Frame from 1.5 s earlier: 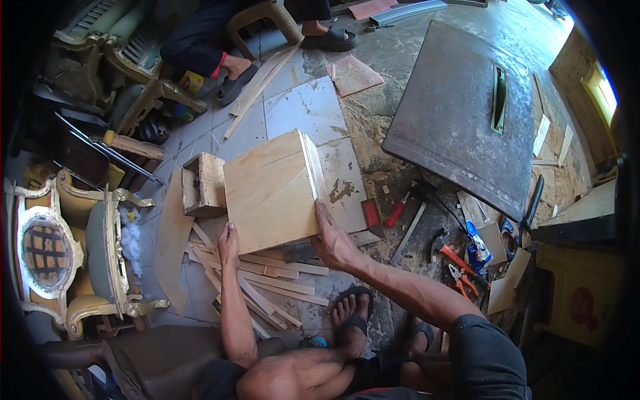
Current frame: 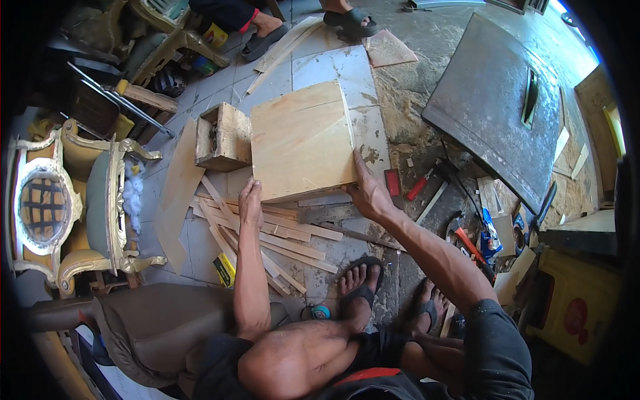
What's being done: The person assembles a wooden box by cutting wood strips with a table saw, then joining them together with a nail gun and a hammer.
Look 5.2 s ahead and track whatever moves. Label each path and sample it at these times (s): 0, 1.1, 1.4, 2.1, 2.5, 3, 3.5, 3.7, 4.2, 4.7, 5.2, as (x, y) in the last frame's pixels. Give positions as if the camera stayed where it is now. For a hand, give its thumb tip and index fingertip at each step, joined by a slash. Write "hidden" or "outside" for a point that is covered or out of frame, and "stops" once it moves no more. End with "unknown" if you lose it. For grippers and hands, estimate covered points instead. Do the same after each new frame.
plywood box lid: (303, 142) (306, 142) (307, 142) (303, 142) (316, 133) (303, 138) (309, 134) (311, 135) (315, 137) (326, 138) (324, 133)
left hand: (261, 179)/(257, 174) (256, 182)/(256, 175) (255, 182)/(256, 174) (257, 182)/(255, 176) (289, 177)/(284, 175) (307, 181)/(299, 176) (309, 185)/(295, 176) (309, 185)/(296, 176) (303, 186)/(296, 178) (299, 189)/(306, 187) (290, 185)/(300, 182)
right hand: (349, 184)/(359, 149) (343, 186)/(359, 153) (343, 185)/(357, 154) (344, 182)/(357, 152) (382, 143)/(377, 127) (322, 112)/(317, 83) (284, 130)/(280, 108) (272, 111)/(278, 106) (269, 108)/(280, 108) (373, 104)/(389, 114) (321, 160)/(326, 131)

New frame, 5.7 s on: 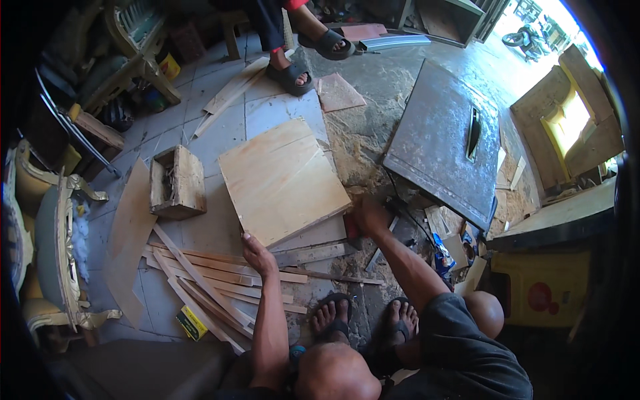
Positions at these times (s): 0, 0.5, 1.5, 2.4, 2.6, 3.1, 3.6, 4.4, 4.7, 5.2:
plywood box lid: (283, 182) (269, 174) (273, 176) (283, 197) stops
pneumatic nail gun: hidden hidden hidden (373, 217) (373, 216) (369, 213) (363, 214) (355, 226) (352, 227) (384, 196)
left hand: (246, 233)/(252, 227) (218, 216)/(224, 215) (232, 148)/(223, 154) (256, 156)/(245, 159) stops
right hand: (356, 198)/(360, 200) (417, 277)/(416, 273) (450, 309)/(453, 307) (371, 228)/(380, 239) (368, 229)/(378, 238) (361, 225)/(373, 235) (358, 230)/(369, 233) (352, 239)/(361, 244) (348, 241)/(359, 247) (378, 214)/(384, 220)

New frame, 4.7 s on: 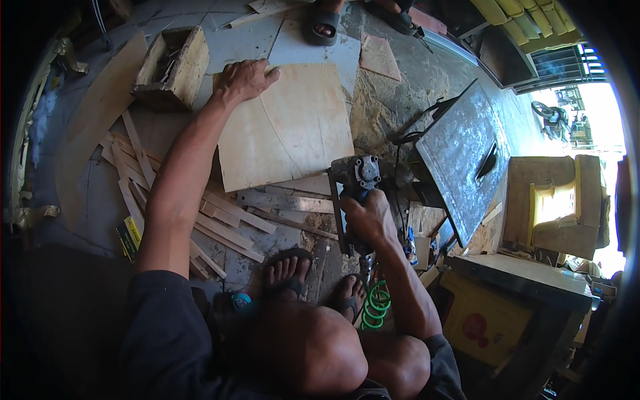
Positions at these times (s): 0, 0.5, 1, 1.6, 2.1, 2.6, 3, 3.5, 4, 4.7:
plywood box lid: (284, 126) (288, 125) (277, 123) (277, 126) (276, 125) (269, 130) stops
orange-handled claw hammer: (389, 250) (389, 250) (389, 250) (389, 250) (389, 250) (389, 250) (392, 247) (377, 224) (359, 185) (353, 165)
pneumatic nail gun: (355, 187) (400, 171) (370, 185) (357, 186) (370, 203) (387, 300) hidden hidden hidden hidden
left hand: (278, 69)/(263, 69) (279, 70)/(265, 71) (293, 68)/(284, 64) (291, 69)/(280, 65) (291, 66)/(279, 62) (274, 69)/(266, 65) (301, 110)/(303, 83) (306, 122)/(306, 93) (308, 125)/(307, 95) unknown
right hand: (347, 200)/(353, 210) (387, 186)/(389, 194) (365, 201)/(372, 196) (356, 200)/(360, 188) (368, 223)/(374, 216) (386, 294)/(390, 291) (389, 264)/(395, 260) (377, 233)/(380, 225) (355, 204)/(361, 197) (350, 179)/(359, 181)

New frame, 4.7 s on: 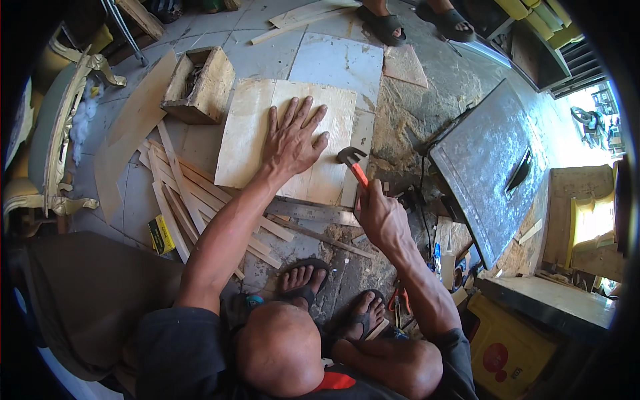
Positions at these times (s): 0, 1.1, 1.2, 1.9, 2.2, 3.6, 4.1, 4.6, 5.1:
orange-handled claw hammer: (360, 176) (377, 108) (377, 103) (311, 81) (257, 75) (316, 202) (285, 190) (398, 246) hidden
right hand: (363, 191)/(374, 193) (373, 125)/(382, 133) (373, 116)/(382, 121) (314, 94)/(329, 98) (268, 87)/(284, 88) (324, 217)/(336, 213) (295, 207)/(309, 203) (399, 255)/(407, 254) (331, 214)/(349, 179)

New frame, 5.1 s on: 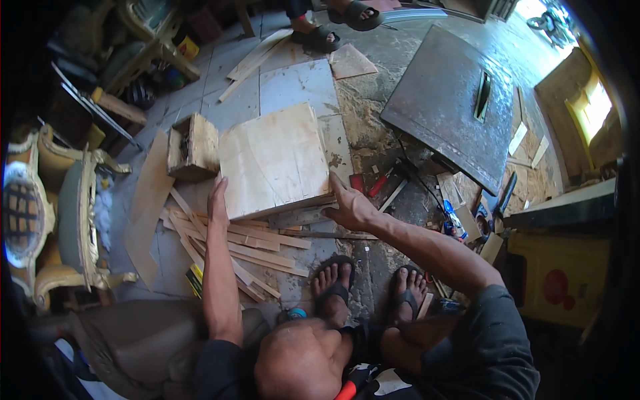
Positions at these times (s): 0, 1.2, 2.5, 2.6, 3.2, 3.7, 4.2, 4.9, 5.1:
plywood box lid: (274, 162) (278, 160) (243, 123) (243, 123) (275, 161) (274, 148) (277, 148) (279, 138) (274, 141)
open plywood box: (285, 210) (285, 210) (285, 210) (285, 210) (285, 210) (298, 186) (301, 187) (300, 177) (298, 177)
left hand: (227, 178)/(227, 169) (230, 182)/(228, 166) (170, 133)/(194, 126) (171, 130)/(194, 125) (205, 187)/(212, 188) (242, 189)/(238, 189) (246, 190)/(239, 188) (249, 179)/(243, 175) (245, 185)/(242, 181)
right hand: (329, 209)/(332, 175) (337, 193)/(336, 166) (301, 92)/(305, 93) (299, 88)/(303, 90) (341, 179)/(345, 172) (327, 145)/(329, 140) (326, 146)/(330, 141) (327, 133)/(331, 129) (326, 132)/(332, 126)

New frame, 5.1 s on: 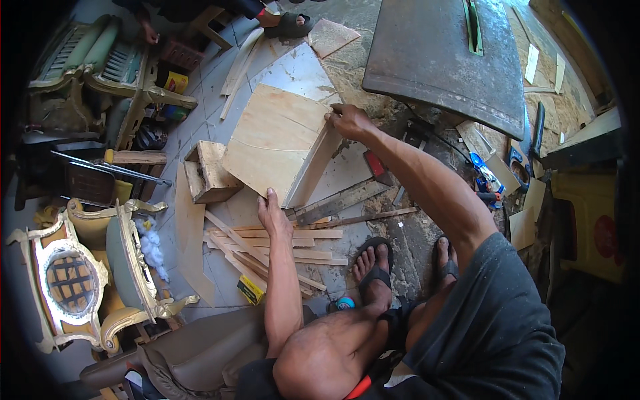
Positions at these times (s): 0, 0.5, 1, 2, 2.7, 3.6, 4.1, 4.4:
plywood box lid: (277, 143) (293, 136) stops
open plywood box: (315, 169) (320, 149) stops
steel try square with red handle: (344, 202) (351, 196) (372, 219) (478, 208) (471, 211) stops
bunch of pale wood strips: (256, 252) (256, 252) (237, 258) (250, 258) (255, 253) (239, 257) (225, 238) (225, 238)
long dark wood strip: (365, 217) (365, 217) (319, 226) (296, 239) (242, 222) stops
teal tape measure: (344, 304) (344, 304) (344, 304) (344, 304) (344, 304) (344, 304) (341, 269) hidden
left hand: (268, 191)/(266, 187) (341, 212)/(316, 199) (344, 226)/(322, 211) (271, 265)/(260, 277) (340, 244)/(332, 226) (329, 289)/(334, 285) (331, 266)/(334, 261) (325, 277)/(330, 265)
right hand: (327, 116)/(333, 108) (375, 178)/(370, 168) (424, 202)/(418, 197) (480, 211)/(482, 201) (473, 226)/(473, 217) (440, 292)/(438, 284) (433, 336)/(430, 327) (453, 322)/(450, 310)

